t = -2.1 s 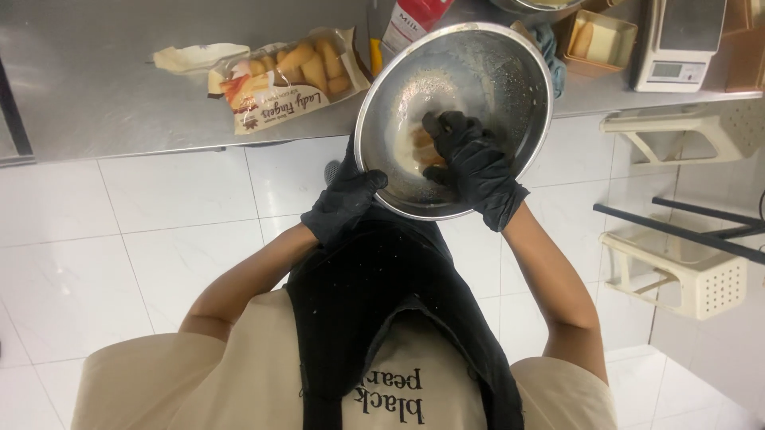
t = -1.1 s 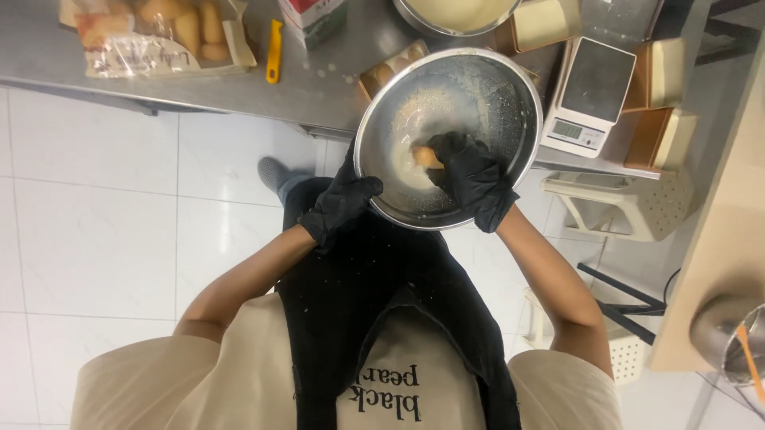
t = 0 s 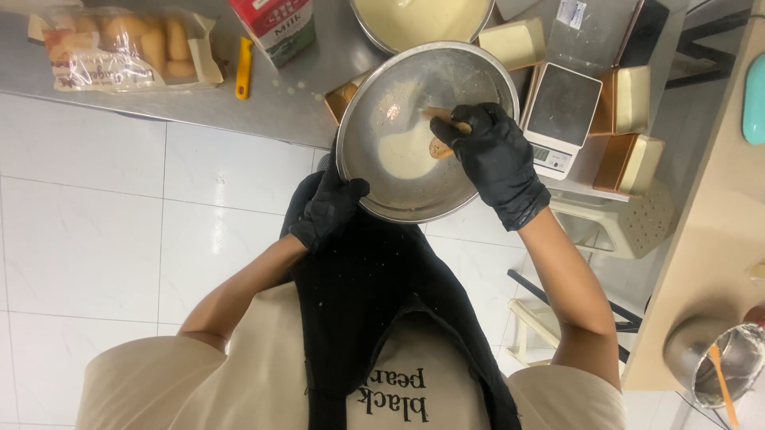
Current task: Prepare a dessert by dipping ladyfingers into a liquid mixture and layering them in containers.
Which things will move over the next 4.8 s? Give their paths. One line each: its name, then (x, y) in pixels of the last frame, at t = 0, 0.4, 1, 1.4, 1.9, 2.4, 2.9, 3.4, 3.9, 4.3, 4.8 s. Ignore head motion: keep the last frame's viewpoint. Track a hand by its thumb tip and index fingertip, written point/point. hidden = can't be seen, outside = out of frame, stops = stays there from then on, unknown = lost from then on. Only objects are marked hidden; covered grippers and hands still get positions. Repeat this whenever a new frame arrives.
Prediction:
steel mixing bowl: (428, 131) (431, 123) (432, 128) (431, 126) (418, 112) (352, 99) (340, 102) (344, 100) (347, 104) stops
pair of ladyfingers: (446, 131) (458, 147) (459, 155) (460, 143) (480, 119) (497, 112) (475, 99) (476, 94) (481, 109) stops
left hand: (364, 183)/(345, 142) (364, 181)/(341, 131) (358, 183)/(340, 132) (360, 179)/(342, 132) (357, 175)/(334, 131) (321, 178)/(320, 158) (316, 184)/(316, 167) (319, 183)/(316, 167) (321, 185)/(320, 169) (321, 186)/(319, 174) (317, 190)/(316, 176)
right hand: (444, 134)/(452, 123) (452, 160)/(472, 134) (459, 164)/(466, 146) (475, 151)/(462, 121) (492, 123)/(488, 100) (503, 114)/(502, 94) (487, 102)/(480, 84) (487, 106)/(485, 89) (490, 113)/(490, 95) (491, 111)/(495, 94) (493, 101)/(495, 100)

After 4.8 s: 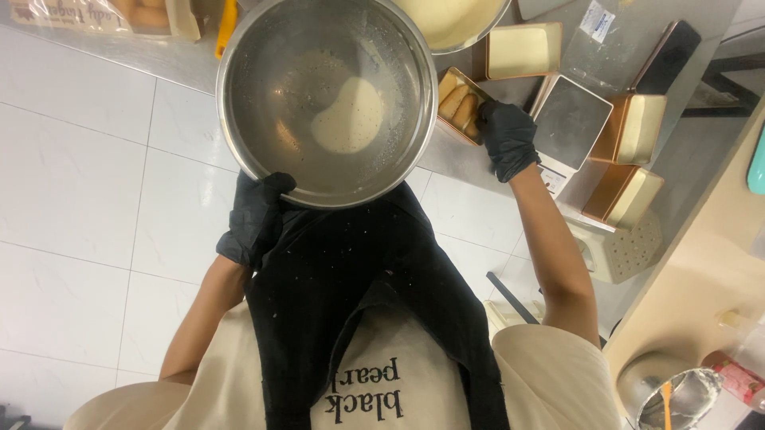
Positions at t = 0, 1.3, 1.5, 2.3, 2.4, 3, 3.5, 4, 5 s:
steel mixing bowl: (327, 98) (125, 162) (124, 142) (185, 87) (193, 88) (234, 98) (278, 100) (334, 113) (335, 119)
pair of ladyfingers: (469, 117) hidden hidden hidden (270, 182) (270, 182) (270, 182) hidden hidden
pair of ladyfingers: hidden outside outside (173, 118) (174, 140) (216, 136) (274, 140) (322, 132) (316, 155)
left hand: (287, 180)/(289, 164) (181, 227)/(163, 220) (182, 217)/(163, 207) (202, 198)/(158, 169) (205, 199)/(163, 169) (227, 205)/(188, 167) (238, 197)/(205, 151) (274, 188)/(246, 140) (272, 187)/(242, 120)
right hand: (483, 115)/(486, 114) outside outside (190, 119)/(167, 98) (191, 138)/(171, 125) (232, 135)/(213, 108) (299, 147)/(271, 134) (330, 159)/(327, 145) (345, 141)/(326, 124)

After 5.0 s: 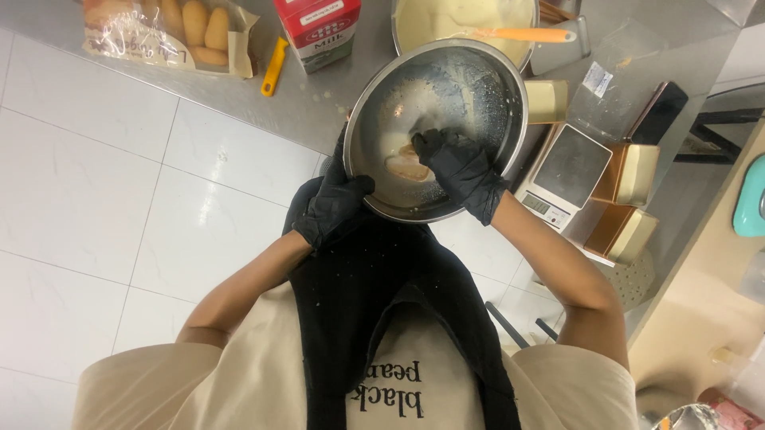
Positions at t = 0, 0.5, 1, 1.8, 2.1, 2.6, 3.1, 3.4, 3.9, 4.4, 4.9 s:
steel mixing bowl: (435, 130) (442, 129) (437, 138) (433, 143) (435, 140) (434, 137) (432, 139) (434, 136) (433, 140) (432, 137) (407, 134)
pair of ladyfingers: (408, 161) (420, 153) (418, 151) (424, 155) (457, 124) (465, 115) (458, 121) (469, 123) (463, 137) (504, 134) (613, 98)
left hand: (367, 186)/(351, 124) (371, 186)/(356, 130) (368, 186)/(354, 136) (368, 189)/(354, 144) (369, 191)/(353, 138) (369, 191)/(353, 138) (368, 189)/(351, 134) (369, 189)/(352, 133) (367, 192)/(353, 136) (368, 188)/(352, 137) (352, 191)/(345, 158)
right hand: (436, 150)/(421, 135) (430, 152)/(428, 131) (414, 152)/(401, 133) (412, 175)/(408, 159) (452, 139)/(456, 123) (455, 135)/(463, 114) (457, 154)/(461, 116) (462, 147)/(470, 116) (463, 164)/(465, 125) (478, 149)/(485, 132) (590, 104)/(591, 99)

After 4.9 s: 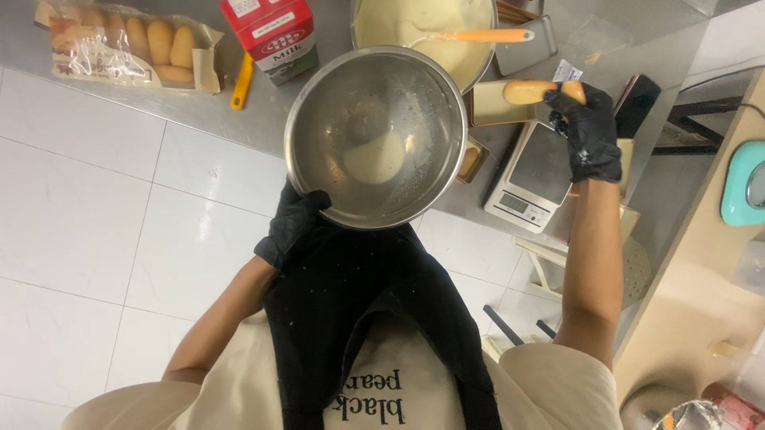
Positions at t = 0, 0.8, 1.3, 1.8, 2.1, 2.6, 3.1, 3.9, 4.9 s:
steel mixing bowl: (375, 137) (345, 139) (349, 138) (350, 136) (346, 140) (323, 143) (162, 172) (146, 172) (142, 135)
pair of ladyfingers: (541, 92) (500, 82) (497, 92) (524, 87) (503, 96) (483, 85) stops
left hand: (324, 199)/(316, 166) (314, 212)/(305, 190) (319, 213)/(304, 187) (317, 211)/(301, 187) (317, 216)/(302, 195) (307, 223)/(297, 195) (204, 249)/(186, 237) (185, 241)/(162, 230) (181, 209)/(155, 197)
right hand: (553, 94)/(554, 89) (479, 93)/(483, 81) (478, 101)/(476, 84) (511, 89)/(510, 80) (499, 97)/(508, 85) (498, 88)/(499, 77) (357, 155)/(353, 142) (258, 49)/(208, 15) (255, 77)/(249, 49)

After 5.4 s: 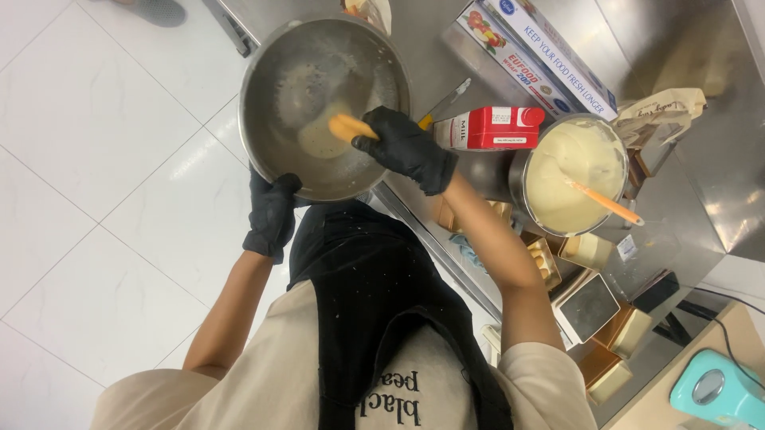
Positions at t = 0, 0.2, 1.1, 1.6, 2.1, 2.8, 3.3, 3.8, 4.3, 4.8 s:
steel mixing bowl: (324, 109) (359, 116) (446, 241) (499, 274) (534, 256) (538, 247) (539, 243) (539, 240) (520, 218) (473, 189)
ladyfinger: (344, 131) (366, 154) (389, 257) (458, 283) (486, 284) (563, 294) (571, 297) (573, 298) (667, 298) (542, 258)
ladyfinger: (356, 125) (370, 140) (392, 252) (464, 279) (499, 281) (620, 287) (614, 300) (628, 312) (757, 339) (567, 252)
left hand: (293, 181)/(275, 146) (312, 190)/(296, 149) (350, 240)/(365, 179) (415, 266)/(430, 219) (452, 266)/(460, 223) (458, 266)/(463, 231) (456, 263)/(460, 223) (458, 264)/(462, 231) (445, 261)/(444, 231) (413, 249)/(406, 220)
right hand: (359, 136)/(367, 121) (376, 158)/(379, 140) (407, 255)/(400, 241) (464, 291)/(471, 271) (494, 293)/(499, 271) (581, 299)/(584, 285) (569, 307)/(577, 290) (575, 313)/(598, 297) (679, 315)/(717, 313) (550, 254)/(562, 245)

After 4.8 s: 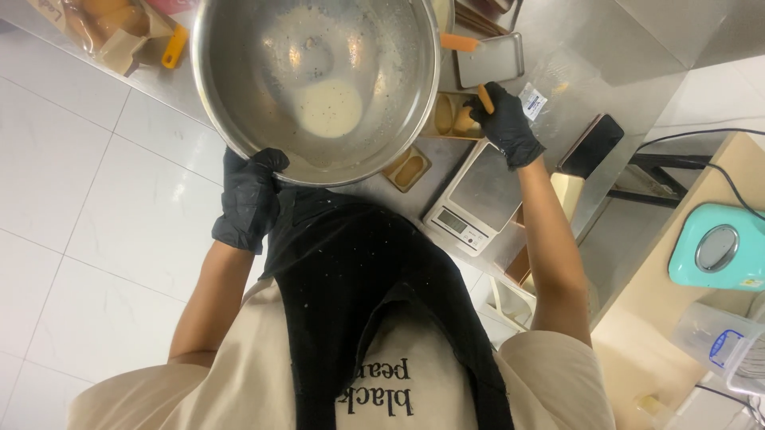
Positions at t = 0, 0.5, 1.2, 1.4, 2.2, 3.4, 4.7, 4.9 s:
steel mixing bowl: (316, 62) (325, 66) (400, 88) (408, 92) (415, 94) (411, 94) stops
ladyfinger: (485, 99) (465, 109) (387, 133) (381, 128) (379, 137) (409, 131) stops
left hand: (281, 159)/(264, 131) (286, 160)/(272, 131) (331, 168)/(310, 129) (341, 168)/(314, 116) (348, 168)/(321, 113) (341, 165)/(327, 130) stops
right hand: (470, 110)/(478, 94) (460, 115)/(467, 98) (392, 148)/(377, 113) (402, 138)/(382, 110) (392, 142)/(374, 126) (420, 133)/(402, 115) (421, 124)/(416, 117) (420, 125)/(413, 117)

